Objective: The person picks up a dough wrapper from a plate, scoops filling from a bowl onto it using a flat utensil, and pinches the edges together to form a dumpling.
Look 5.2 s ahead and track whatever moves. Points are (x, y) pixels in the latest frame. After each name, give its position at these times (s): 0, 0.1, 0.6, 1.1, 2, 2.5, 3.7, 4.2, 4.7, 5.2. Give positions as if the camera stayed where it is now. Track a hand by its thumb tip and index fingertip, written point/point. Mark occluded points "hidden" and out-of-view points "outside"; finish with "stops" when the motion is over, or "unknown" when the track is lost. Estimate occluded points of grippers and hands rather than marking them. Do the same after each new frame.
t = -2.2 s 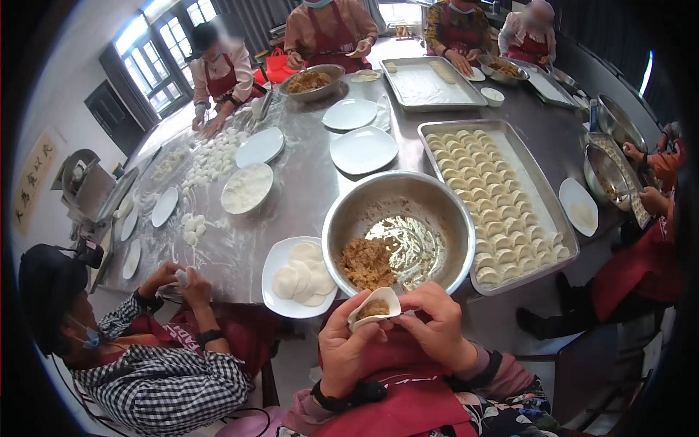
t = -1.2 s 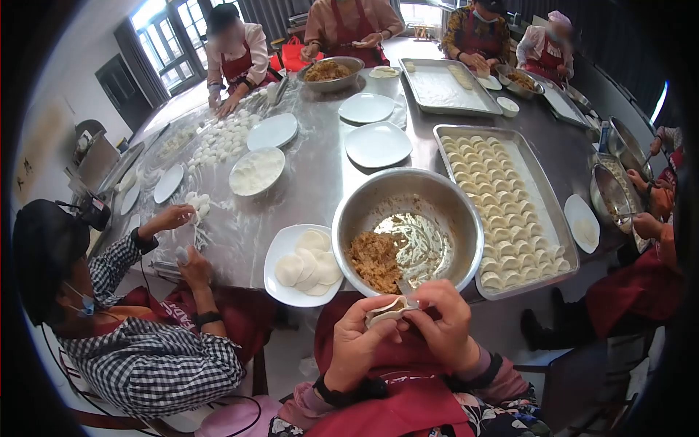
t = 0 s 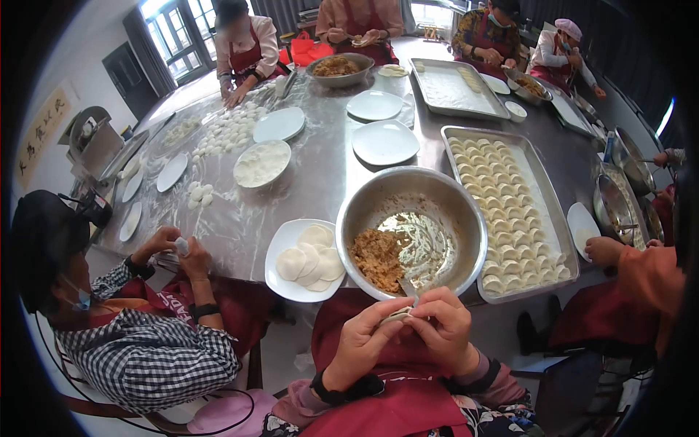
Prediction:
filled dumpling: (396, 316) (397, 318) (397, 314) (405, 321) (428, 321) (428, 322) (421, 319) (417, 329) (425, 329) (418, 325)
left hand: (400, 325)/(407, 303) (402, 325)/(409, 302) (396, 322)/(398, 295) (410, 331)/(406, 291) (424, 324)/(419, 291) (423, 326)/(430, 306) (416, 328)/(416, 295) (413, 331)/(405, 293) (418, 331)/(416, 302) (423, 329)/(419, 310)
right hand: (408, 319)/(413, 310) (408, 320)/(415, 313) (411, 319)/(418, 312) (418, 322)/(423, 314) (436, 321)/(442, 313) (430, 320)/(437, 315) (425, 316)/(431, 309) (412, 330)/(410, 303) (418, 332)/(414, 320) (422, 328)/(418, 321)

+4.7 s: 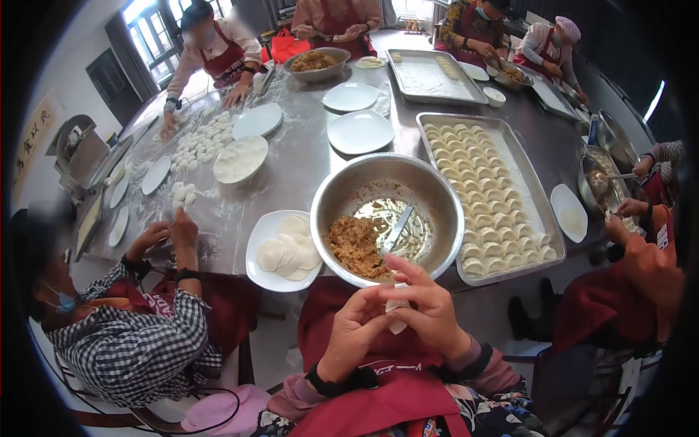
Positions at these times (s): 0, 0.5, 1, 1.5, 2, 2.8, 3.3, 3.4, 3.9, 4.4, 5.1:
filled dumpling: (398, 311) (390, 307) (401, 294) (413, 287) (411, 291) (398, 301) hidden hidden hidden (404, 295) (420, 297)
left hand: (391, 314)/(387, 283) (396, 311)/(390, 291) (390, 309)/(390, 279) (371, 286)/(397, 271) (364, 285)/(403, 273) (368, 279)/(408, 276) (383, 281)/(418, 283) (380, 280)/(416, 282) (373, 283)/(409, 286) (371, 266)/(418, 269) (384, 273)/(427, 273)
right hand: (389, 313)/(384, 301) (394, 309)/(388, 301) (397, 295)/(393, 284) (421, 278)/(415, 264) (412, 295)/(415, 264) (405, 299)/(397, 289) (399, 310)/(397, 307) (398, 310)/(396, 306) (388, 318)/(387, 311) (408, 289)/(399, 282) (428, 294)/(426, 274)

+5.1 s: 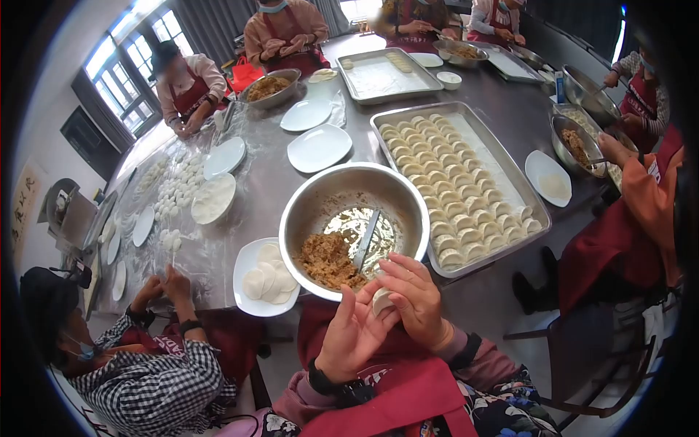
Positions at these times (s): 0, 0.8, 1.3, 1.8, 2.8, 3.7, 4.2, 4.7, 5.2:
filled dumpling: (381, 303) (513, 210) (517, 200) stops
left hand: (341, 286)/(389, 277) (294, 281)/(327, 261) (280, 292)/(303, 275) (290, 291)/(311, 277) (286, 293)/(302, 281) (284, 293)/(300, 281) (285, 293)/(300, 282) (273, 296)/(285, 286) (230, 280)/(226, 272)
right hand: (389, 298)/(385, 280) (513, 216)/(511, 203) (520, 203)/(515, 194) (518, 200)/(513, 193) (534, 204)/(532, 204) (531, 203)/(529, 200) (525, 196)/(523, 199) (525, 202)/(526, 202) (513, 211)/(513, 205)

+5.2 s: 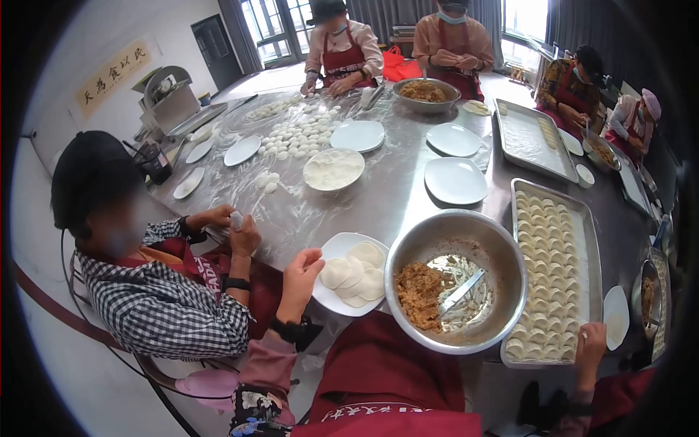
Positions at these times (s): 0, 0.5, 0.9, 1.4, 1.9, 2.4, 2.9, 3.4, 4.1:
flat metal spatula: (461, 292) (461, 292) (461, 292) (460, 292) (459, 290) (455, 305) (465, 305) (456, 312) (456, 314)
round dough wrapper: (335, 273) (342, 275) (336, 273) (340, 272) (322, 271) (320, 312) (365, 318) (391, 319) (390, 321)
left hand: (319, 260)/(318, 250) (330, 257)/(335, 253) (329, 262)/(328, 260) (334, 262)/(330, 258) (313, 270)/(312, 266) (307, 309)/(318, 297) (358, 320)/(368, 302) (382, 320)/(393, 305) (382, 320)/(394, 307)
right hand: (581, 336)/(585, 331) (511, 385)/(513, 381) (511, 344)/(513, 337) (482, 276)/(480, 276) (473, 278)/(474, 280) (476, 294)/(476, 292) (482, 309)/(479, 304) (465, 316)/(464, 311) (469, 332)/(463, 325)

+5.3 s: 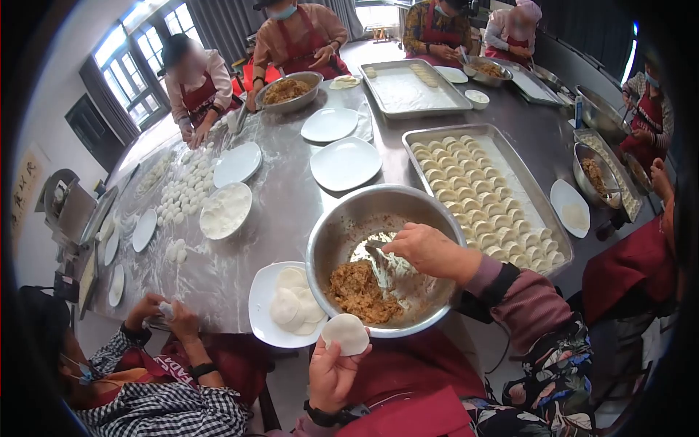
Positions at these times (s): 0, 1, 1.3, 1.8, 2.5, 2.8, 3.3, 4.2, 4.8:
flat metal spatula: (379, 253) (389, 279) (395, 257) (392, 237) (395, 253) (399, 291) (410, 309) (411, 300) (406, 295)
round dough wrapper: hidden hidden hidden hidden (344, 337) (344, 337) (342, 340) (334, 338) (315, 337)
right hand: (398, 253)/(388, 253) (410, 275)/(400, 275) (416, 256)/(408, 253) (408, 233)/(402, 232) (414, 253)/(408, 249) (413, 290)/(406, 287) (421, 312)/(414, 308) (431, 291)/(425, 291) (437, 277)/(426, 281)

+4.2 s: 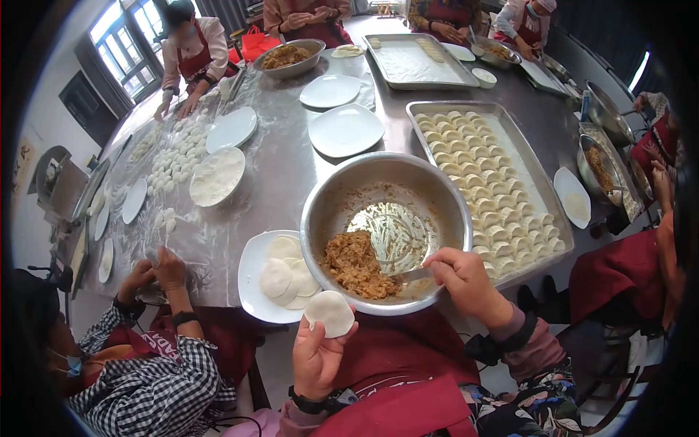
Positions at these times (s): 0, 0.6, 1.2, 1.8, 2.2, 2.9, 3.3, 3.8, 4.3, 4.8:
flat metal spatula: (413, 275) (409, 270) (384, 305) (389, 294) (425, 263) (437, 264) (431, 281) (441, 270) (424, 290) (409, 272)
round dough wrapper: (329, 314) (309, 313) (354, 290) (343, 293) (300, 289) (324, 296) stops
left hand: (318, 322)/(322, 298) (290, 321)/(298, 295) (305, 294)/(349, 266) (297, 299)/(338, 272) (254, 302)/(290, 271) (289, 306)/(314, 280) (293, 306)/(315, 282) unknown
right hand: (435, 266)/(428, 266) (442, 252)/(430, 256) (429, 340)/(413, 334) (445, 293)/(437, 286) (481, 253)/(469, 250) (463, 263)/(459, 261) (470, 268)/(461, 270) (475, 259)/(468, 261) (468, 282)/(456, 284) (438, 269)/(433, 266)

